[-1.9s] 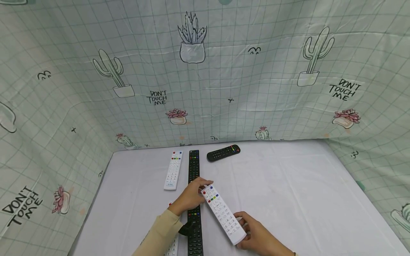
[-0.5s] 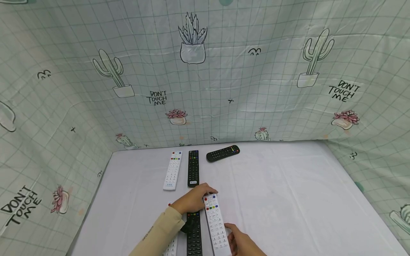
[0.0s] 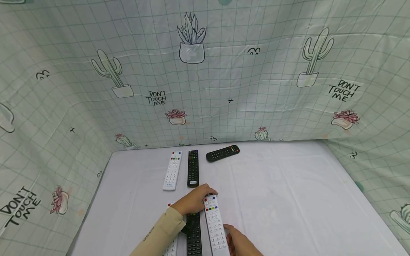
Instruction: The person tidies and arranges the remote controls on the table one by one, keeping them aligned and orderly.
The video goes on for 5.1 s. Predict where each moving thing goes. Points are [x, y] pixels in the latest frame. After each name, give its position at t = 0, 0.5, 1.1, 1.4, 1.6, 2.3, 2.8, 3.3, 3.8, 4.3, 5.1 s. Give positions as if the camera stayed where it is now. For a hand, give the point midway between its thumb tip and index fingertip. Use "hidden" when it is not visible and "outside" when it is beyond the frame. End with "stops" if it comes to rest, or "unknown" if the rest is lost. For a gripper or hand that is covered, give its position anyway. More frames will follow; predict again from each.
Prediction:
rounded black remote control: [223, 154] [223, 154] [223, 154] [223, 154] [223, 154] [223, 154] [223, 154] [223, 154] [223, 154] [224, 154] [229, 162]
left hand: [212, 198] [212, 199] [212, 200] [212, 200] [212, 199] [211, 172] [209, 162] [211, 159] [212, 158] [212, 158] [217, 165]

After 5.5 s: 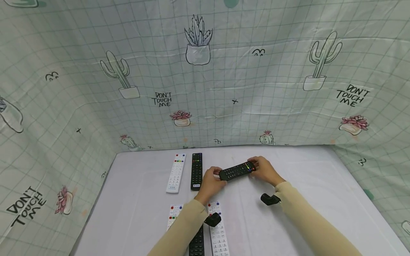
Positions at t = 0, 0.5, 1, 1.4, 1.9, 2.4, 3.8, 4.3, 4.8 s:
rounded black remote control: [237, 171] [240, 180] [242, 188] [244, 195] [245, 203] [248, 209] [251, 223] [250, 227] [249, 227]
left hand: [225, 176] [230, 185] [233, 195] [235, 203] [238, 213] [243, 219] [249, 235] [249, 238] [250, 241]
right hand: [250, 167] [253, 173] [253, 180] [254, 184] [253, 189] [251, 191] [247, 201] stops

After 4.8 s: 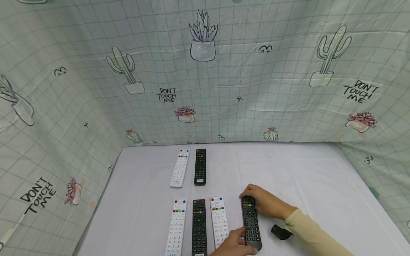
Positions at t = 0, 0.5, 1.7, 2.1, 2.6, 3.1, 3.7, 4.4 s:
left hand: [252, 236] [251, 232] [212, 181] [196, 166] [190, 157] [192, 150] [195, 145] [199, 144]
right hand: [248, 200] [248, 200] [232, 185] [221, 183] [212, 182] [207, 180] [204, 178] [203, 177]

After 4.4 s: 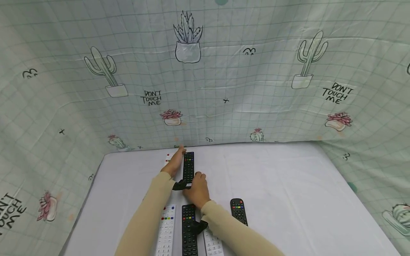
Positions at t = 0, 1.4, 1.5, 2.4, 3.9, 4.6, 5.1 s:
black remote control with white label: [188, 169] [195, 167] [197, 168] [215, 177] [241, 194] [255, 203] [262, 211]
left hand: [186, 148] [186, 147] [186, 148] [197, 163] [220, 176] [235, 180] [248, 183]
right hand: [192, 181] [203, 179] [206, 180] [229, 188] [255, 205] [267, 217] [270, 226]

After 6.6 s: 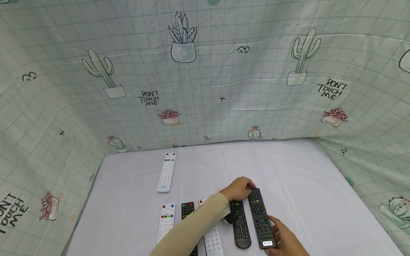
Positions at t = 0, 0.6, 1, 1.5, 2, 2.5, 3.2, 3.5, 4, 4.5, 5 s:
black remote control with white label: [261, 218] [261, 220] [255, 227] stops
left hand: [254, 189] [255, 191] [251, 186] [227, 175] [200, 170] [182, 170] [163, 176] [160, 180] [159, 184] stops
right hand: [268, 233] [269, 235] [270, 231] [267, 211] [250, 203] [232, 193] [214, 174] [207, 168] [193, 160] [184, 155] [179, 154]

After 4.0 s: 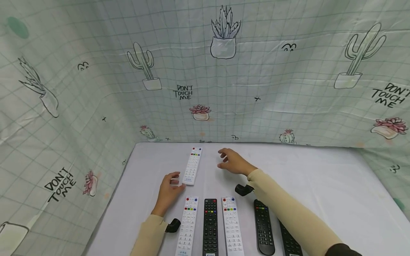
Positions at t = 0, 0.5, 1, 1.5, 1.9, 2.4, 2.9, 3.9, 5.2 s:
white remote control with blue logo: [192, 166] [192, 166] [192, 166] [192, 166] [191, 166] [193, 166] [196, 166] [217, 167] [255, 180]
left hand: [184, 178] [186, 178] [187, 178] [189, 177] [190, 178] [191, 179] [193, 179] [210, 180] [243, 193]
right hand: [220, 158] [210, 152] [205, 150] [202, 151] [201, 151] [204, 150] [209, 149] [228, 147] [267, 158]

